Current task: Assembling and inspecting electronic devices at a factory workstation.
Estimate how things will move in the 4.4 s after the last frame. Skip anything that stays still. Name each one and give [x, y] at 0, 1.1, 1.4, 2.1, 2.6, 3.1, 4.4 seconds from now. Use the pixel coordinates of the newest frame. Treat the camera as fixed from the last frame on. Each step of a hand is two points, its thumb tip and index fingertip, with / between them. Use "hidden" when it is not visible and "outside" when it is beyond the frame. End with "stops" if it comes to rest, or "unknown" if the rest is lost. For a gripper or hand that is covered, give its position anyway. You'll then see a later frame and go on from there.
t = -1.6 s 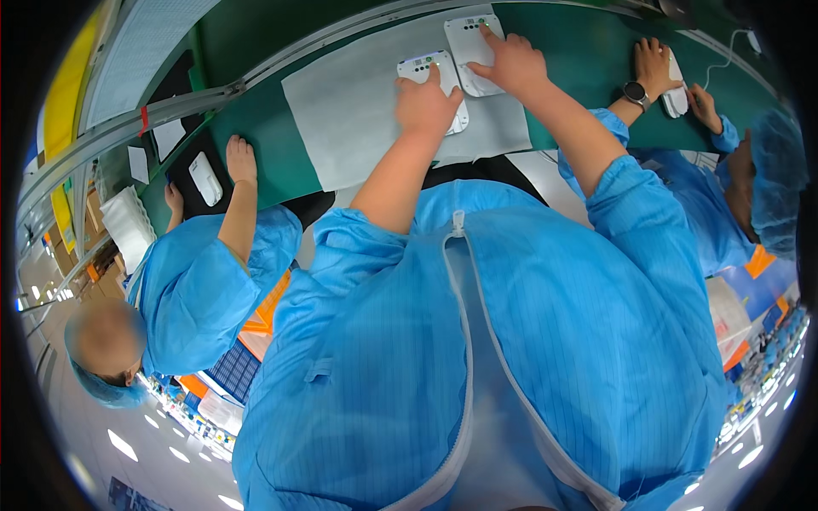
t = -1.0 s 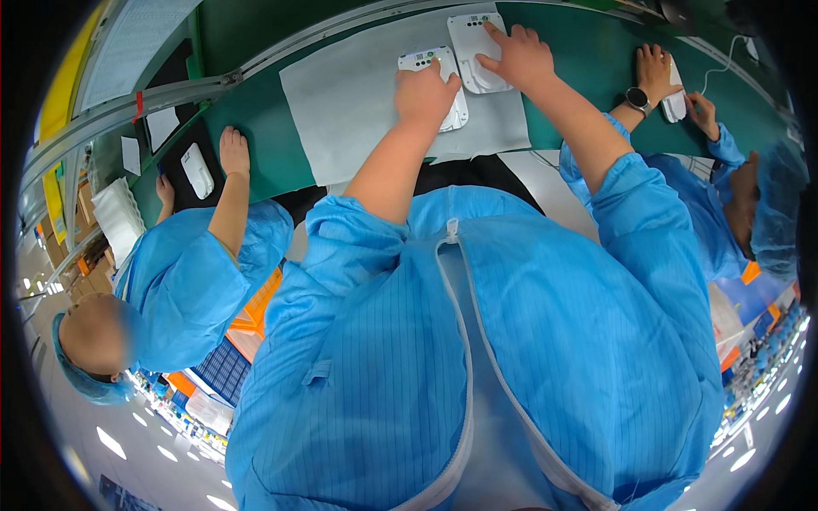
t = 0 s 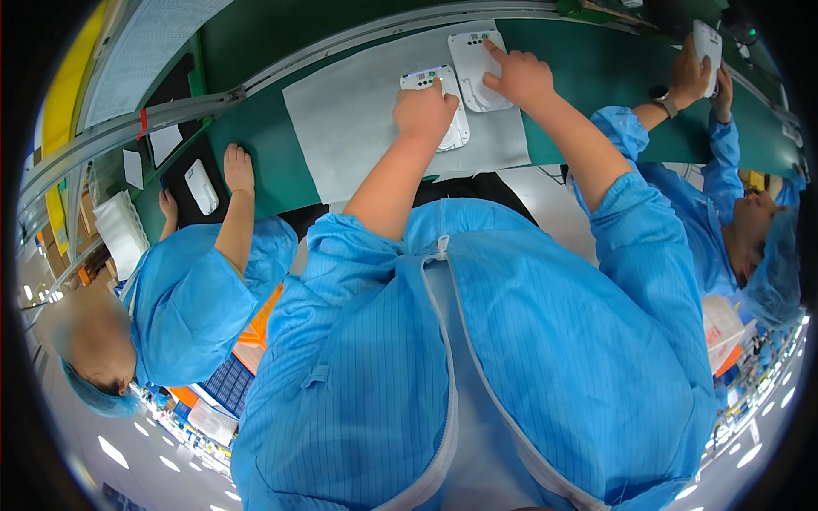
white handheld device with green buttons: [481, 70] [481, 70] [481, 70] [476, 63] [286, 83] [186, 191] [186, 191]
right hand: [492, 77]/[488, 42] [495, 80]/[492, 45] [494, 81]/[492, 45] [479, 74]/[513, 47] [330, 96]/[328, 65] [408, 54]/[415, 27] [543, 52]/[546, 55]

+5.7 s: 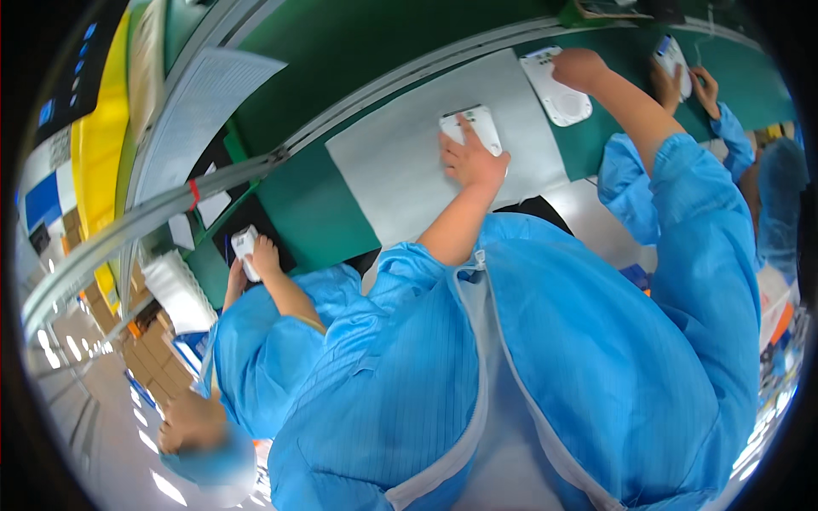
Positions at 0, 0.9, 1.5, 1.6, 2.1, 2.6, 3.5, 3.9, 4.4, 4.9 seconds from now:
white handheld device with green buttons: [473, 142] [280, 240] [289, 235] [289, 235] hidden hidden hidden hidden hidden hidden
white handheld device with green buttons: [556, 87] [556, 87] [556, 87] [556, 87] [556, 87] [556, 87] [556, 87] [562, 80] [465, 148] [462, 145]
white handheld device with green buttons: [672, 66] [672, 66] [672, 66] [672, 66] [672, 66] [672, 66] [672, 66] [616, 76] [587, 89] [528, 149]
left hand: [501, 156]/[451, 119] [306, 191]/[293, 184] [529, 131]/[525, 122] [515, 117]/[510, 109] [404, 135]/[402, 144] [405, 146]/[410, 155] [552, 91]/[511, 69] [553, 84]/[514, 69] [457, 149]/[428, 135] [487, 161]/[470, 128]
right hand: [561, 71]/[568, 73] [557, 71]/[565, 72] [548, 76]/[547, 77] [546, 76]/[544, 76] [541, 71]/[537, 72] [527, 77]/[525, 77] [583, 95]/[596, 66] [584, 93]/[595, 53] [553, 122]/[572, 78] [519, 168]/[531, 126]

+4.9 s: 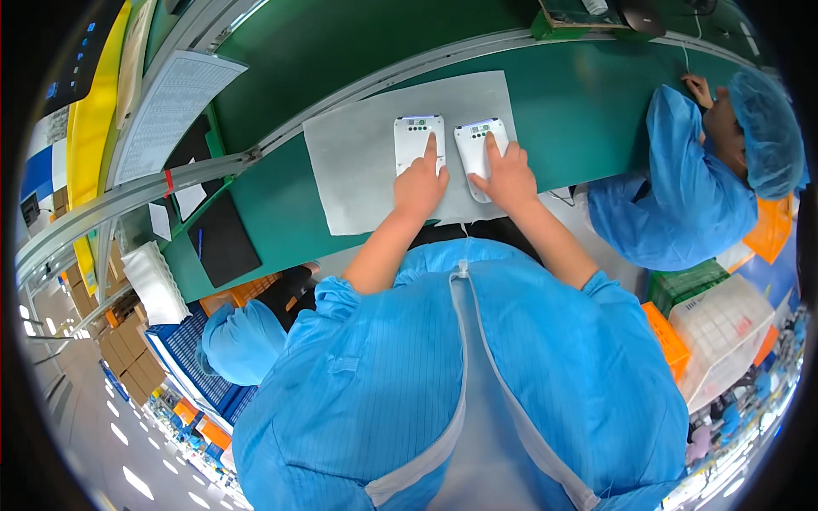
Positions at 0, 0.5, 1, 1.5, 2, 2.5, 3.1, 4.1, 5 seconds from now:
left hand: [445, 169]/[431, 136] [444, 161]/[425, 128] [422, 143]/[421, 131] [424, 127]/[422, 111] [423, 131]/[424, 106] [420, 130]/[418, 108] stops
right hand: [478, 178]/[493, 136] [492, 161]/[495, 136] [491, 143]/[492, 141] [492, 132]/[496, 129] [494, 135]/[502, 129] [490, 136]/[497, 131] [489, 139]/[495, 133] [488, 134]/[497, 131] [489, 133]/[508, 123]

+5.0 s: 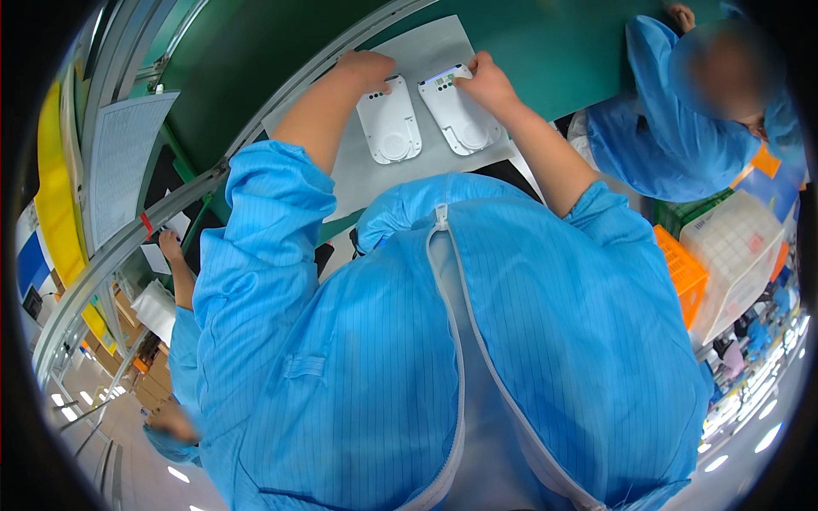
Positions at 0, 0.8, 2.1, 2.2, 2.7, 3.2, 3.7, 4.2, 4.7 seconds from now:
white handheld device with green buttons: [389, 120] [388, 115] [406, 146] [360, 169] [246, 242] [242, 241] [242, 248] [239, 234] [239, 234]
white handheld device with green buttons: [460, 111] [458, 111] [408, 132] [360, 157] [244, 235] [240, 235] [246, 243] [243, 228] [243, 228]
left hand: [384, 92]/[380, 77] [418, 132]/[362, 100] [399, 130]/[402, 124] [343, 156]/[344, 148] [241, 233]/[241, 231] [235, 236]/[234, 238] [229, 236]/[233, 219] [352, 162]/[334, 147] [386, 144]/[369, 121]
right hand: [457, 82]/[475, 67] [453, 81]/[467, 62] [413, 142]/[428, 106] [388, 172]/[389, 142] [430, 138]/[423, 110] [443, 120]/[432, 87] [440, 127]/[430, 94] stops

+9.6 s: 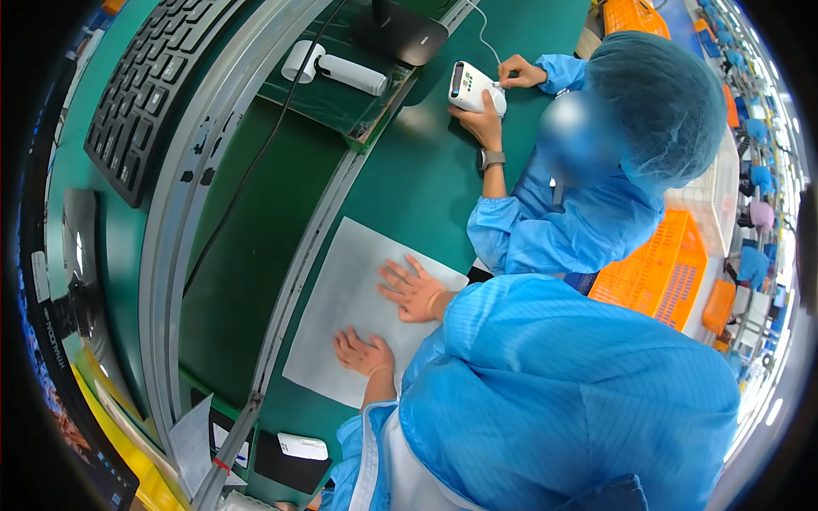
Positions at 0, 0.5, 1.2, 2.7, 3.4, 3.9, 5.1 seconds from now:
white handheld device with green buttons: [477, 91] [477, 91] [477, 91] [477, 91] [477, 91] [477, 91] [370, 318]

